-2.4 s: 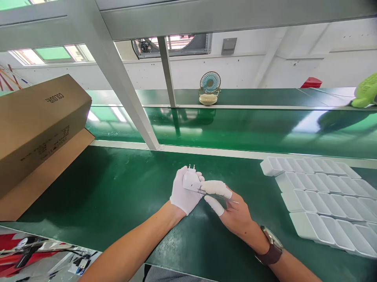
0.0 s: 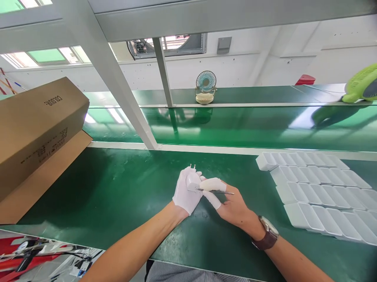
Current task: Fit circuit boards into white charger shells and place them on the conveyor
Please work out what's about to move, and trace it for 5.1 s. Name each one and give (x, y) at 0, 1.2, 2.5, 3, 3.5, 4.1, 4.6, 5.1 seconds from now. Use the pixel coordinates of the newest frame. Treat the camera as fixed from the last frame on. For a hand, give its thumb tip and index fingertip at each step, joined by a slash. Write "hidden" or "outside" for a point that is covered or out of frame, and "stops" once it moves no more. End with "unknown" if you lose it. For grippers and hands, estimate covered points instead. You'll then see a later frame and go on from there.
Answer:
white charger with plug cap: (193, 181) (192, 181) (192, 181) (193, 184) (194, 184) (201, 184) (196, 181) (196, 181)
black tweezers: (216, 191) (217, 196) (214, 200) (214, 196) (213, 195) (217, 186) stops
left hand: (192, 167)/(195, 173) (186, 166)/(196, 174) (186, 166)/(197, 174) (192, 171)/(194, 176) (191, 170)/(194, 175) (192, 168)/(204, 173) stops
right hand: (207, 193)/(202, 188) (208, 195)/(202, 190) (207, 199)/(199, 193) (202, 199)/(197, 194) (202, 197)/(196, 191) (206, 191)/(206, 175) (213, 183)/(209, 172) (212, 182)/(207, 173)

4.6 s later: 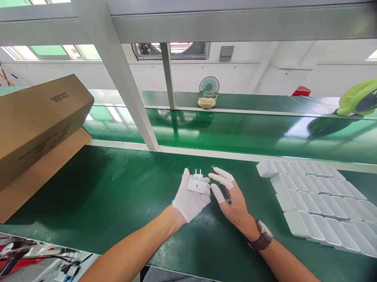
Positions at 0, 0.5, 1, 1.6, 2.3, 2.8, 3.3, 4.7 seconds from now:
white charger with plug cap: (197, 185) (197, 185) (196, 176) (199, 178) (199, 179) (199, 179) (199, 179) (205, 182)
black tweezers: (223, 189) (221, 189) (222, 186) (225, 171) (130, 160) (127, 159) (126, 158) (130, 158)
left hand: (189, 169)/(205, 178) (188, 169)/(205, 179) (209, 183)/(202, 170) (200, 177)/(199, 169) (135, 162)/(136, 163) (121, 169)/(127, 164) (121, 166)/(126, 163) (196, 168)/(205, 183)
right hand: (216, 188)/(212, 176) (215, 187)/(211, 177) (215, 184)/(212, 174) (221, 187)/(225, 168) (213, 189)/(217, 172) (217, 183)/(215, 177) (217, 183)/(215, 181) (211, 193)/(209, 177)

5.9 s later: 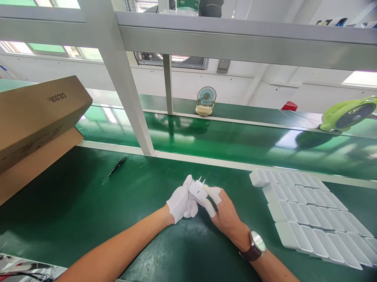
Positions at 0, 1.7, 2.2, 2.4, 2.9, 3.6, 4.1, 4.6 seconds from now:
white charger with plug cap: (198, 191) (194, 138) (262, 148) stops
white charger shell: (256, 179) (256, 179) (256, 179) (256, 174) (197, 161) (186, 174) (171, 168) (173, 168)
left hand: (189, 175)/(202, 197) (189, 144)/(185, 140) (255, 185)/(263, 175) (259, 180)/(262, 179) (202, 166)/(194, 165) (184, 177)/(183, 159) (170, 174)/(174, 156) (174, 171)/(174, 157)
right hand: (206, 199)/(202, 185) (199, 205)/(196, 197) (198, 204)/(198, 198) (199, 202)/(200, 199) (205, 194)/(205, 188) (201, 187)/(205, 188) (204, 191)/(200, 184) (203, 192)/(198, 184)

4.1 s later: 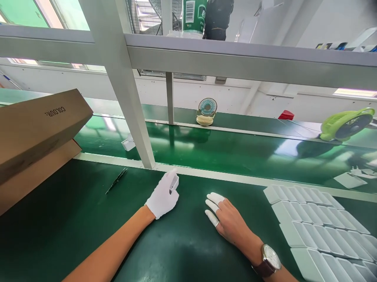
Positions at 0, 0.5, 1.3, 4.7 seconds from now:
circuit board with wired plug cap: outside outside outside (285, 165)
left hand: (173, 190)/(177, 170) (178, 187)/(178, 171) (199, 213)/(201, 216) unknown
right hand: (210, 211)/(206, 202) (209, 212)/(204, 202) (212, 212)/(204, 204) (285, 169)/(288, 166)

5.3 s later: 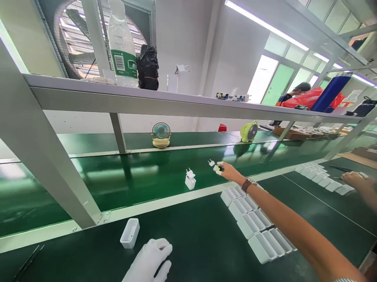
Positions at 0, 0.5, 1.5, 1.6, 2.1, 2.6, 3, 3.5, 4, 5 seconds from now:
white charger shell: (130, 233) (130, 233) (135, 237) (138, 241) (154, 255) (156, 255) (157, 258) stops
circuit board with wired plug cap: (217, 168) (196, 245) (190, 261) (184, 254) (158, 264) (161, 263) (164, 264) (164, 264) (163, 265) (167, 262)
right hand: (215, 171)/(215, 166) (201, 243)/(195, 221) (200, 253)/(194, 229) (197, 247)/(191, 223) (180, 253)/(175, 231) (178, 273)/(173, 244) (177, 273)/(170, 246) (178, 273)/(172, 244) (178, 274)/(172, 244) (176, 274)/(168, 250)

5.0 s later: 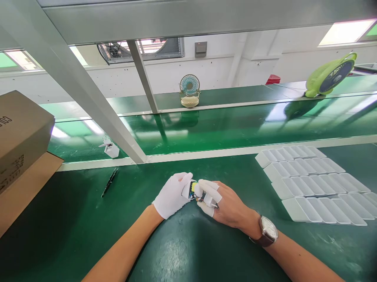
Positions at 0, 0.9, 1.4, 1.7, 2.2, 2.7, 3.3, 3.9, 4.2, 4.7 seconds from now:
white charger shell: (188, 190) (190, 185) (192, 189) (192, 190) (191, 191) (189, 190) (191, 180) (195, 187) stops
circuit board with wired plug cap: (195, 190) (194, 185) (192, 185) (191, 186) (191, 188) (188, 186) (193, 174) (192, 185) (192, 185) (194, 183)
left hand: (193, 189)/(193, 188) (194, 192)/(193, 181) (189, 185)/(191, 176) (189, 187)/(187, 182) (190, 185)/(190, 180) (189, 187)/(189, 184) (165, 174)/(175, 164) (188, 187)/(191, 174) stops
right hand: (203, 202)/(196, 185) (202, 198)/(193, 184) (201, 200)/(190, 191) (200, 198)/(190, 190) (194, 197)/(188, 184) (196, 199)/(187, 188) (201, 188)/(192, 180) (198, 195)/(192, 179) (197, 195)/(188, 183) (199, 191)/(194, 177)

